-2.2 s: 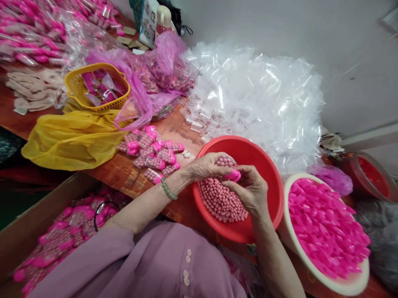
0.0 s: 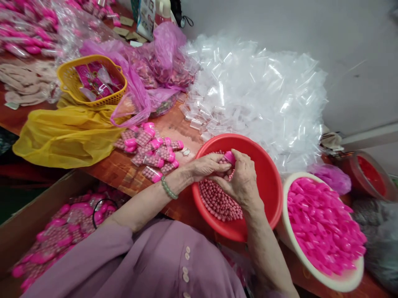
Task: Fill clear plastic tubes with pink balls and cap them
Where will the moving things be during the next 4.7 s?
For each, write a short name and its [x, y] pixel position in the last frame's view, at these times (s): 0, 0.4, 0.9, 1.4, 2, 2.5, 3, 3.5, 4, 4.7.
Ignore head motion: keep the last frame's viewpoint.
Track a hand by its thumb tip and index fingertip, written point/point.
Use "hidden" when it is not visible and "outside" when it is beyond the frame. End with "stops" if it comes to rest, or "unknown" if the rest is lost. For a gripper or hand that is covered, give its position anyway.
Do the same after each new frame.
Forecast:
clear tube of pink balls: [224, 163] [223, 167] [221, 168] [221, 171] [222, 169] [217, 160] [217, 158] hidden hidden hidden
pink plastic cap: [229, 157] [228, 160] [227, 157] [225, 161] [225, 158] [220, 147] [220, 147] hidden hidden hidden
left hand: [237, 169]/[230, 170] [235, 173]/[230, 172] [228, 146]/[232, 159] [223, 153]/[225, 161] [224, 149]/[225, 157] [220, 139]/[231, 152] [216, 137]/[233, 150] [191, 145]/[192, 152] [186, 126]/[184, 124] [197, 133]/[197, 125]
right hand: [214, 173]/[229, 149] [219, 173]/[228, 152] [212, 171]/[227, 147] [212, 173]/[223, 152] [214, 171]/[222, 152] [218, 169]/[238, 142] [217, 168]/[219, 160] [217, 172]/[220, 172] [217, 174]/[216, 175] [220, 165]/[219, 163]

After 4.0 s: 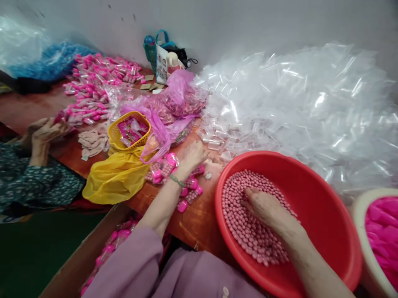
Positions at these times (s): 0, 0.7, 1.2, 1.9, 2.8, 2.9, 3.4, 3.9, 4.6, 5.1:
clear plastic tube: hidden hidden [249, 181] [254, 194] [243, 195] [243, 195] [257, 199] [258, 198] [261, 202] [264, 200]
left hand: [204, 151]/[202, 148] [217, 155]/[216, 147] [249, 189]/[252, 177] [254, 196]/[262, 183] [238, 187]/[246, 183] [238, 186]/[247, 183] [258, 208]/[263, 184] unknown
right hand: [247, 199]/[246, 200] [248, 191]/[246, 187] [252, 187]/[248, 174] [262, 202]/[249, 187] [249, 209]/[239, 205] [247, 210]/[238, 206] [255, 214]/[244, 195] [259, 210]/[255, 193] [383, 254]/[386, 254] unknown

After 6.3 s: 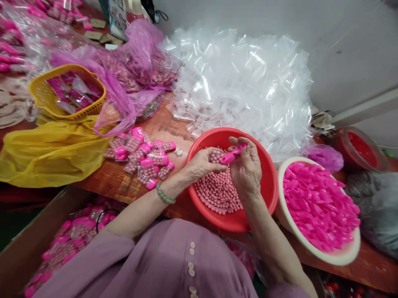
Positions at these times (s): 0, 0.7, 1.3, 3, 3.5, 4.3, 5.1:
clear plastic tube: [216, 157] [215, 156] [218, 159] [213, 163] [197, 169] hidden hidden
pink plastic cap: [228, 157] [223, 160] [226, 151] [217, 153] [199, 159] hidden hidden
handful of empty clear tubes: hidden hidden hidden hidden hidden [254, 123] [241, 148]
left hand: [230, 170]/[225, 155] [227, 165]/[221, 157] [232, 168]/[230, 162] [219, 139]/[222, 157] [193, 158]/[198, 154] [243, 141]/[248, 108] unknown
right hand: [247, 145]/[240, 140] [223, 163]/[222, 156] [228, 150]/[225, 144] [208, 168]/[216, 144] [203, 170]/[201, 141] [246, 131]/[270, 111] [241, 160]/[242, 142]

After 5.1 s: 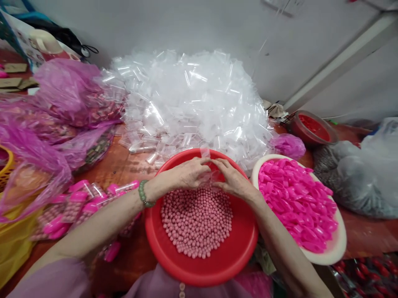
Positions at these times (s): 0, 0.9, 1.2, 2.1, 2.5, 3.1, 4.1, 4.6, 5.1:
handful of empty clear tubes: [210, 166] [208, 183] [208, 183] hidden hidden hidden hidden hidden hidden
handful of empty clear tubes: hidden [231, 129] [222, 145] [203, 185] [201, 201] hidden hidden hidden hidden
right hand: [212, 180]/[209, 161] [226, 136]/[234, 120] [218, 153]/[224, 136] [207, 190]/[208, 182] [205, 202]/[201, 192] [202, 226]/[200, 219] [215, 192]/[212, 174] [217, 194]/[209, 190] [190, 201]/[189, 187]

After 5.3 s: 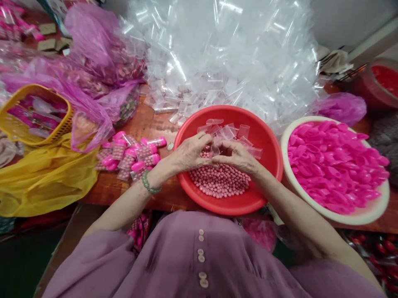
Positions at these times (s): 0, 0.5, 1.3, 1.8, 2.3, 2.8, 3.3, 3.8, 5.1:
clear plastic tube: [211, 150] [206, 152] [212, 157] [206, 156] [213, 164] [211, 166] [209, 162] [207, 160] [210, 167]
pink plastic cap: hidden hidden hidden hidden hidden [301, 166] [223, 167] [223, 167] [222, 159]
left hand: [216, 162]/[210, 151] [202, 146]/[209, 147] [220, 166]/[226, 155] [213, 163]/[212, 155] [216, 179]/[226, 156] [218, 166]/[216, 164] [224, 165]/[217, 160] [222, 170]/[220, 161] [223, 178]/[222, 170]
right hand: [211, 158]/[210, 153] [214, 170]/[210, 170] [216, 166]/[205, 152] [250, 148]/[248, 143] [290, 170]/[283, 168] [299, 163]/[296, 161] [222, 174]/[222, 174] [218, 173]/[219, 158] [221, 161]/[224, 157]

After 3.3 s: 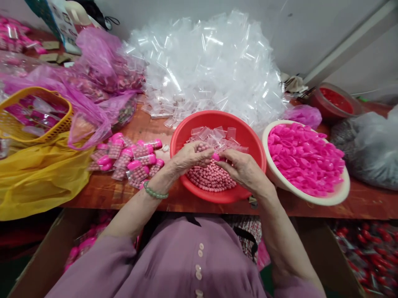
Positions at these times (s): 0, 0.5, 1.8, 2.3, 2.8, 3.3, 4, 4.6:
pink plastic cap: [216, 156] [216, 155] [215, 149] [218, 150] [207, 138] [205, 139] [205, 142] [202, 139]
left hand: [217, 150]/[210, 151] [216, 155]/[213, 152] [217, 162]/[215, 159] [215, 159]/[214, 159] [209, 149]/[211, 150] [213, 148]/[215, 150] [211, 150]/[213, 154] [210, 143]/[208, 147]
right hand: [216, 162]/[216, 163] [212, 161]/[212, 149] [214, 150]/[217, 148] [217, 153]/[218, 152] [206, 137]/[209, 137] [205, 139]/[208, 140] [206, 144]/[205, 147] [198, 156]/[201, 131]

